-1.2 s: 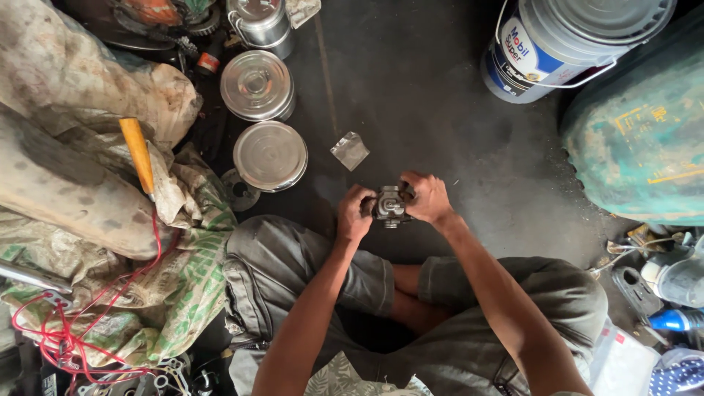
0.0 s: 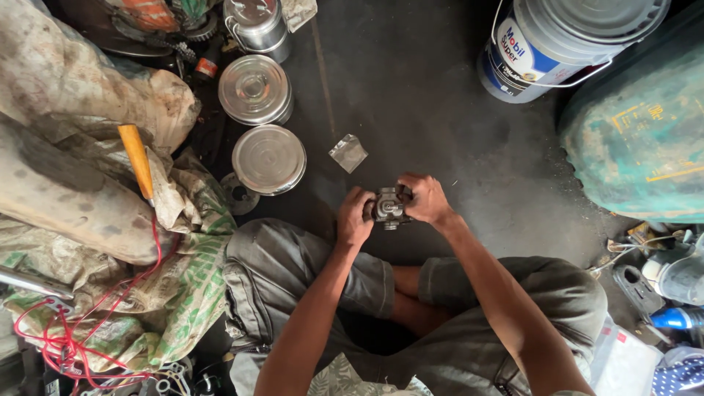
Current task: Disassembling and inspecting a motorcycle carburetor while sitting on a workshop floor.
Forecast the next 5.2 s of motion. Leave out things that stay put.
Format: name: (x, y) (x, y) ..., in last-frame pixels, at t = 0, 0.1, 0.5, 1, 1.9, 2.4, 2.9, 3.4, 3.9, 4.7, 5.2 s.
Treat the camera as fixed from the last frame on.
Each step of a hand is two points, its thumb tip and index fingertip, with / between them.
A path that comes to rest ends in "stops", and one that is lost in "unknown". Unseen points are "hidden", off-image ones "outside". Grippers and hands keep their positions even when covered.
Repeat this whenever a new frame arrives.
left hand: (370, 204)/(372, 197) (370, 203)/(373, 197) (371, 204)/(374, 194) (368, 209)/(376, 199) (368, 208)/(375, 200) (373, 215)/(375, 202) (370, 203)/(373, 198) (371, 205)/(373, 195) (370, 202)/(373, 195) (371, 210)/(382, 190) (384, 221)/(386, 188)
right hand: (409, 197)/(404, 188) (408, 196)/(404, 188) (403, 195)/(399, 187) (406, 195)/(399, 188) (406, 196)/(400, 188) (406, 195)/(400, 189) (404, 196)/(398, 184) (405, 196)/(400, 187) (405, 194)/(401, 187) (396, 228)/(401, 213) (403, 217)/(403, 208)

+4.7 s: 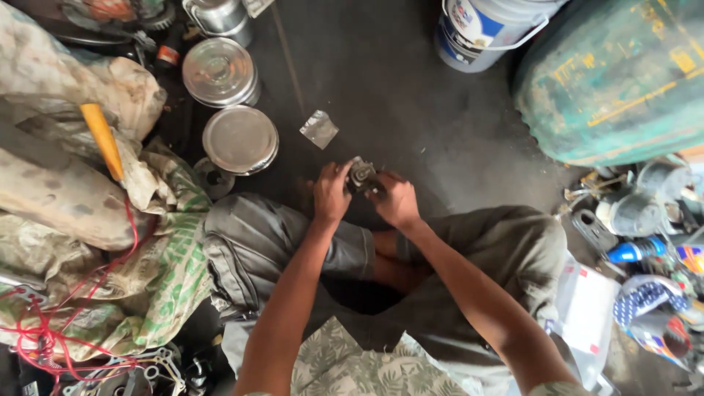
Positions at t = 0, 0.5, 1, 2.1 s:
left hand: (344, 180)/(353, 158) (358, 188)/(355, 154) stops
right hand: (370, 193)/(373, 177) (376, 183)/(374, 174) (372, 174)/(373, 167) (371, 176)/(370, 169)

